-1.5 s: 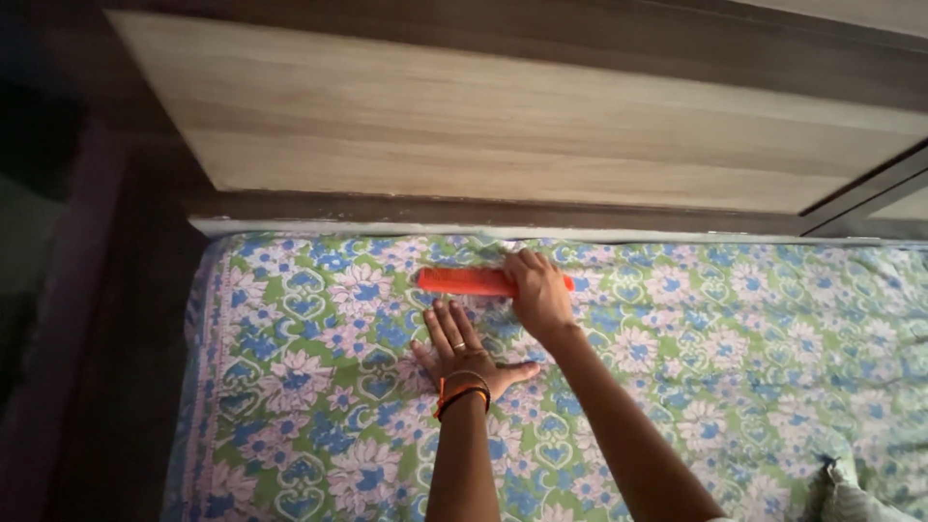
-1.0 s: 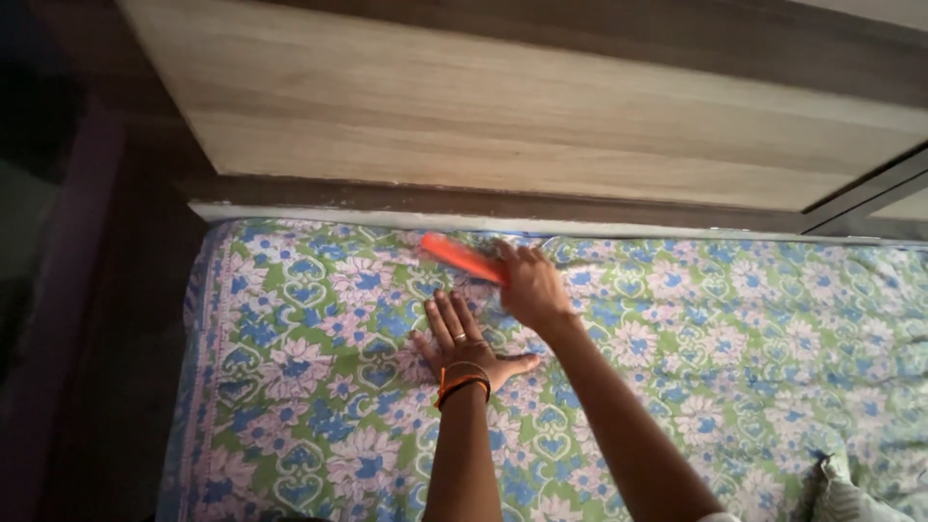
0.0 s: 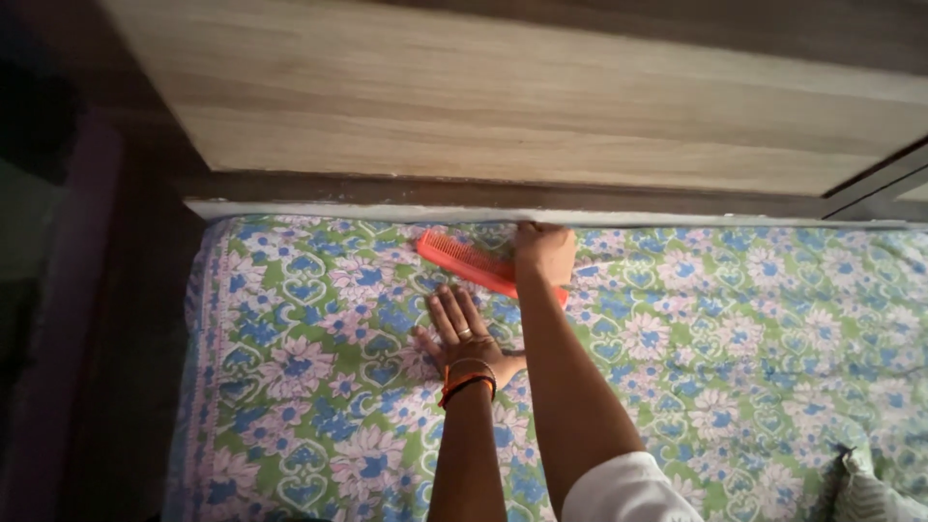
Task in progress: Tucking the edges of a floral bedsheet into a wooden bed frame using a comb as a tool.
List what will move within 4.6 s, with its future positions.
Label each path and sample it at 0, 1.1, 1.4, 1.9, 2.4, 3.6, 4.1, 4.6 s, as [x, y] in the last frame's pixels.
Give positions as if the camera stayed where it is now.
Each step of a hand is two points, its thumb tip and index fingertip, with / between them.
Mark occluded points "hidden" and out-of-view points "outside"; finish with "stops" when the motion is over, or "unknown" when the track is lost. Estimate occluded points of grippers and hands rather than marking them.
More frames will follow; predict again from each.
orange plastic comb: [490, 271] [490, 271] [490, 271] [490, 271] [490, 271] [490, 271] [490, 271] [425, 297]
floral bedsheet: [548, 370] [567, 391] stops
left hand: [537, 358]/[453, 291] [475, 335]/[432, 307] [446, 336]/[417, 320] [270, 352]/[270, 360] [1, 361]/[42, 342] outside [257, 369]/[261, 347] [433, 456]/[369, 353]
right hand: [522, 222]/[533, 226] [453, 223]/[444, 244] [386, 259]/[381, 260] [264, 322]/[260, 305] outside outside [296, 371]/[262, 346] [432, 327]/[403, 289]

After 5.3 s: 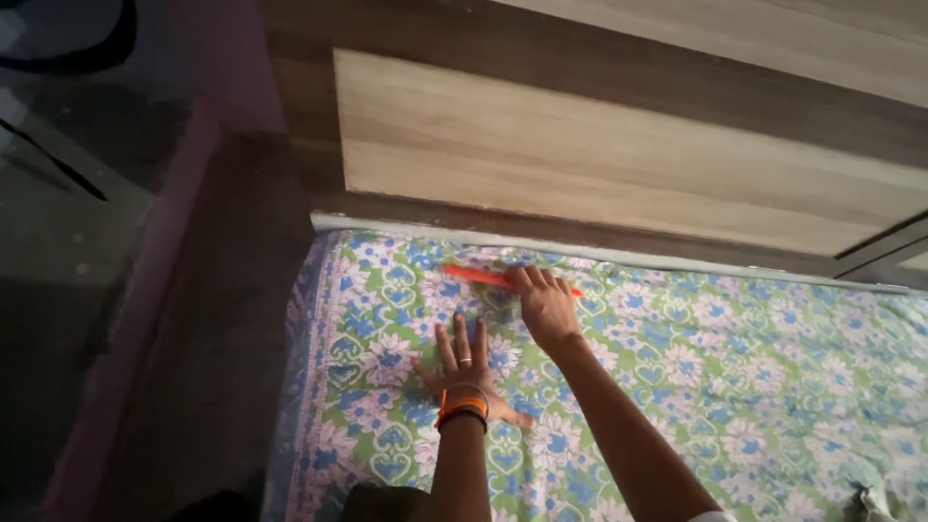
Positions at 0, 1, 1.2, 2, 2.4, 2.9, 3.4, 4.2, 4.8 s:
orange plastic comb: [512, 281] [523, 312] [523, 312] [523, 312] [527, 312] [589, 262] [609, 260] [592, 262] [627, 257]
right hand: [521, 290]/[513, 272] [547, 253]/[547, 253] [539, 244]/[541, 243] [522, 269]/[532, 251] [514, 328]/[530, 275] [604, 270]/[593, 261] [618, 258]/[601, 257] [607, 263]/[596, 258] [639, 263]/[612, 245]

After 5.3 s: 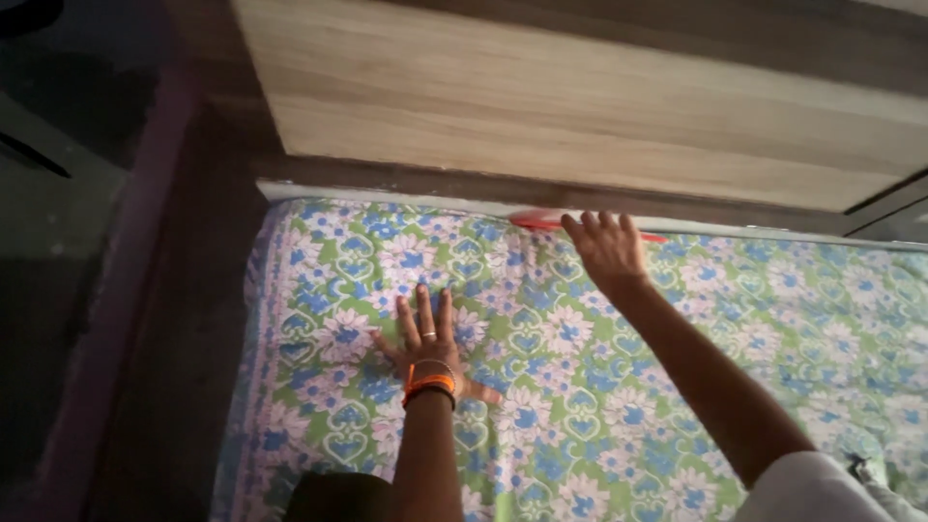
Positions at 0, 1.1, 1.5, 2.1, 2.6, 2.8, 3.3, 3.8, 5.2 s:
orange plastic comb: [587, 228] [541, 215] [529, 218] [552, 223] [542, 216] [545, 216] [497, 225] [493, 222] [445, 221]
right hand: [597, 250]/[569, 216] [546, 225]/[524, 200] [521, 226]/[503, 199] [562, 229]/[531, 211] [540, 229]/[515, 195] [539, 229]/[522, 207] [498, 244]/[476, 210] [487, 236]/[474, 203] [440, 250]/[410, 201]

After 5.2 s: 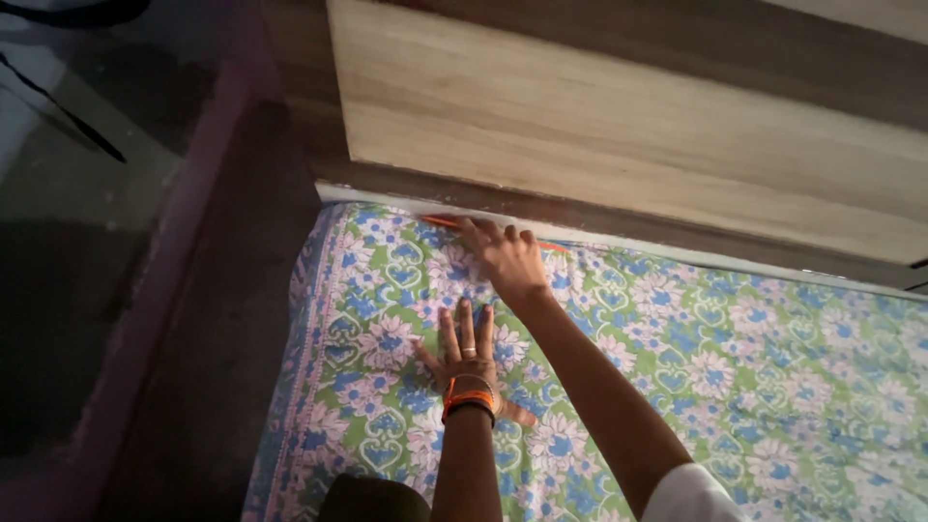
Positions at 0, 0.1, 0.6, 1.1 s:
orange plastic comb: [493, 233] [498, 237] [615, 254] [610, 249]
right hand: [487, 262]/[463, 211] [509, 258]/[472, 224] [618, 267]/[598, 241] [608, 261]/[588, 229]

